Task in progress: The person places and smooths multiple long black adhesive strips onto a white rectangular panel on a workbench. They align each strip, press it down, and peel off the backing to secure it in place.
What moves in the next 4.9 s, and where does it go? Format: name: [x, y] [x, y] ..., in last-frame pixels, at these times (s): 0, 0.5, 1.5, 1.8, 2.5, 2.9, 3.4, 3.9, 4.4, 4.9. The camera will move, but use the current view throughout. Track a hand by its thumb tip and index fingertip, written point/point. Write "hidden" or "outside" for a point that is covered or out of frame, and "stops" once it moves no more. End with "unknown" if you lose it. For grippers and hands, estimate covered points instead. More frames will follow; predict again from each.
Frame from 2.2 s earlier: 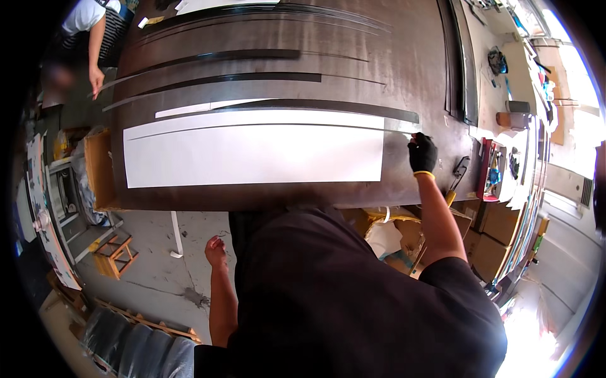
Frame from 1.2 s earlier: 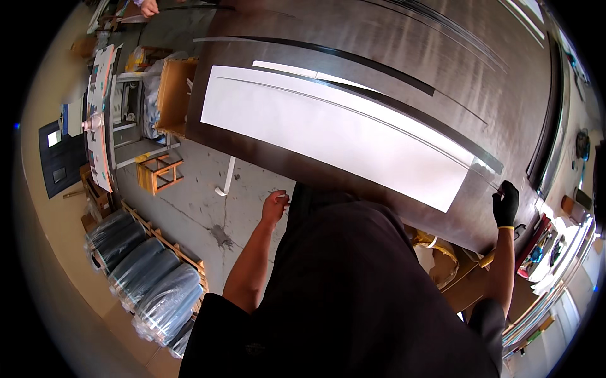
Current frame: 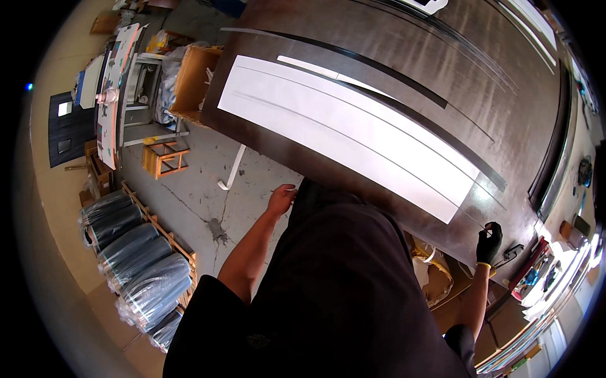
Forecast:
thin black strip: [365, 147] [359, 147] [353, 151] [350, 152] [341, 137] stops
wide glossy black adhesive strip: [400, 108] [400, 108] [400, 108] [400, 108] [400, 108] [402, 129] [403, 132] [404, 132] [405, 132] [413, 133]
left hand: [295, 190]/[295, 186] [296, 191]/[296, 187] [296, 190]/[296, 186] [295, 189]/[295, 185] [379, 150]/[390, 136] [401, 141]/[415, 118] [401, 143]/[416, 116] [403, 144]/[416, 117] [403, 142]/[414, 115] [408, 140]/[411, 110]
right hand: [483, 233]/[488, 229] [481, 229]/[483, 226] [478, 225]/[480, 221] [479, 228]/[481, 222] [498, 197]/[498, 190] [499, 188]/[499, 184] [496, 189]/[497, 186] [495, 188]/[499, 189] [498, 188]/[502, 186] [506, 193]/[508, 192]

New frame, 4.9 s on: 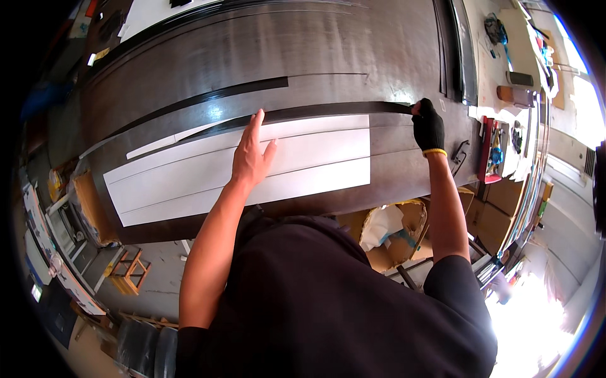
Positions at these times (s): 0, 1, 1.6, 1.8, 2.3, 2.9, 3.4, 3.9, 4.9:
wide glossy black adhesive strip: [289, 113] [255, 105] [257, 173] [254, 171] [249, 173] stops
left hand: [274, 141]/[258, 111] [150, 154]/[154, 144] [172, 209]/[176, 212] [182, 203]/[184, 206] [204, 202]/[201, 204] [212, 196]/[207, 201] [211, 197]/[208, 200] stops
right hand: [414, 110]/[416, 108] [528, 147]/[542, 124] [393, 168]/[391, 166] [391, 165]/[390, 164] [373, 165]/[380, 163] [252, 196]/[260, 194] stops

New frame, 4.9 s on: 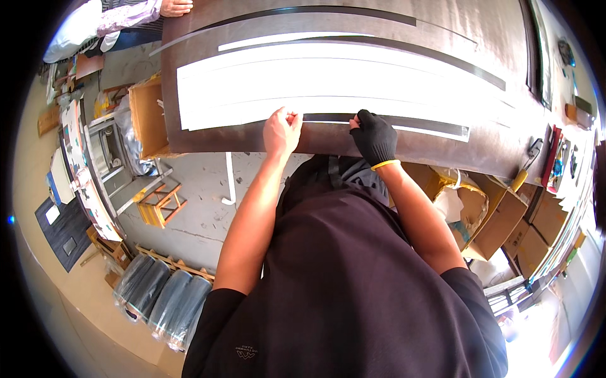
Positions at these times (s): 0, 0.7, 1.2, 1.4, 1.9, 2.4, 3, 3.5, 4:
wide glossy black adhesive strip: [329, 117] [312, 116] [309, 114] [310, 113] [309, 115] [301, 116] [306, 115] [301, 116] [323, 114]
white backing paper strip: [256, 120] [172, 138] [126, 137] [138, 132] [164, 106] stops
left hand: [301, 113]/[293, 116] [115, 167]/[119, 159] [97, 170]/[98, 166] [122, 148]/[122, 144] [221, 138]/[227, 132] [210, 127]/[213, 118] [215, 129]/[223, 124] [209, 119]/[203, 116] [265, 129]/[242, 112]
right hand: [353, 122]/[358, 122] [359, 120]/[368, 122] [363, 118]/[372, 122] [365, 118]/[375, 122] [363, 119]/[371, 122] [362, 119]/[371, 121] [360, 119]/[369, 121] [359, 120]/[368, 120] [381, 132]/[382, 123]

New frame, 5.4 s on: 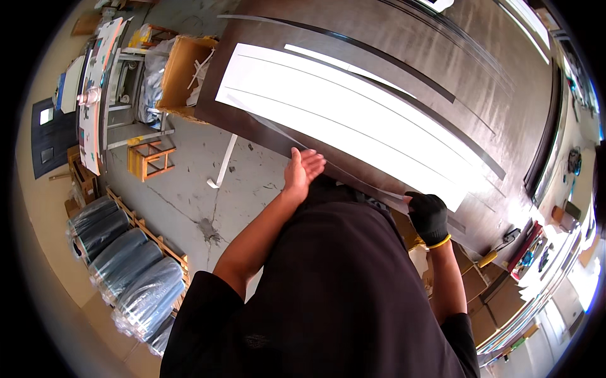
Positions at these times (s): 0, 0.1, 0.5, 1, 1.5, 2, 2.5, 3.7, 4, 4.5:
wide glossy black adhesive strip: [346, 174] [349, 177] [356, 162] [347, 146] [323, 140] [319, 139] [305, 142] [279, 122] stops
left hand: [292, 147]/[313, 153] [295, 147]/[329, 149] [270, 129]/[280, 124] [253, 110]/[256, 108] [262, 108]/[269, 110] [257, 107]/[266, 110] [250, 104]/[258, 105] [235, 100]/[224, 92] stops
right hand: [412, 205]/[408, 200] [418, 208]/[414, 201] [443, 207]/[441, 203] [446, 196]/[446, 194] [425, 180]/[425, 173] [267, 114]/[272, 107] [272, 116]/[272, 116] [252, 97]/[254, 92] stops

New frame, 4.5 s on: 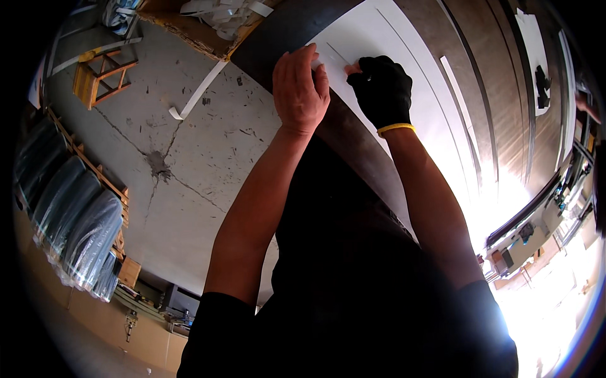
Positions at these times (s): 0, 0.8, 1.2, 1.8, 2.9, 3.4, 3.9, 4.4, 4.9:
wide glossy black adhesive strip: [394, 158] [390, 156] [395, 153] [405, 150] [402, 146] [402, 147] [403, 146] [400, 145] [406, 158]
left hand: [322, 66]/[314, 45] [322, 69]/[337, 50] [321, 69]/[337, 49] [312, 66]/[332, 49] [312, 65]/[327, 47] [310, 61]/[322, 45] [379, 133]/[393, 110] [380, 141]/[395, 119] [376, 137]/[395, 114]
right hand: [348, 72]/[356, 68] [348, 70]/[357, 70] [351, 78]/[360, 80] [408, 160]/[414, 161] [410, 151]/[413, 163] [410, 150]/[414, 162] [407, 149]/[410, 159] [408, 148]/[411, 160] [430, 209]/[434, 209]

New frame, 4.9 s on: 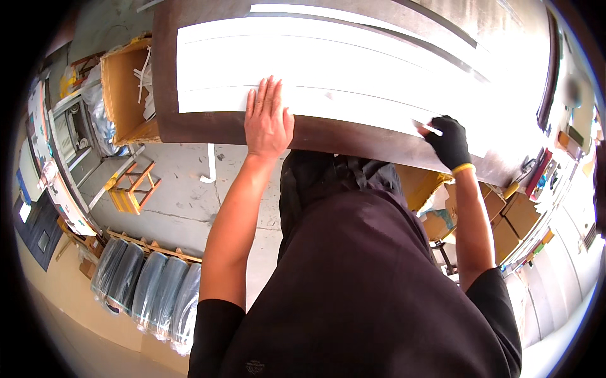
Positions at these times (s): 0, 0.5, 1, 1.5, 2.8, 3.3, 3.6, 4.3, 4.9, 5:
wide glossy black adhesive strip: [336, 100] [352, 102] [360, 103] [362, 103] [389, 118] [392, 117] [390, 115] [353, 107] [359, 109] [368, 111]
left hand: [285, 108]/[278, 80] [279, 107]/[274, 81] [277, 106]/[274, 81] [278, 106]/[274, 81] [268, 108]/[268, 82] [269, 108]/[268, 82] [267, 108]/[266, 83] [277, 108]/[273, 83] stops
right hand: [422, 129]/[430, 125] [484, 155]/[484, 158] [493, 155]/[494, 154] [499, 148]/[496, 148] [483, 133]/[484, 137] [483, 133]/[484, 137] [482, 133]/[484, 137] [464, 131]/[473, 121] [306, 138]/[316, 94] [332, 138]/[347, 96]

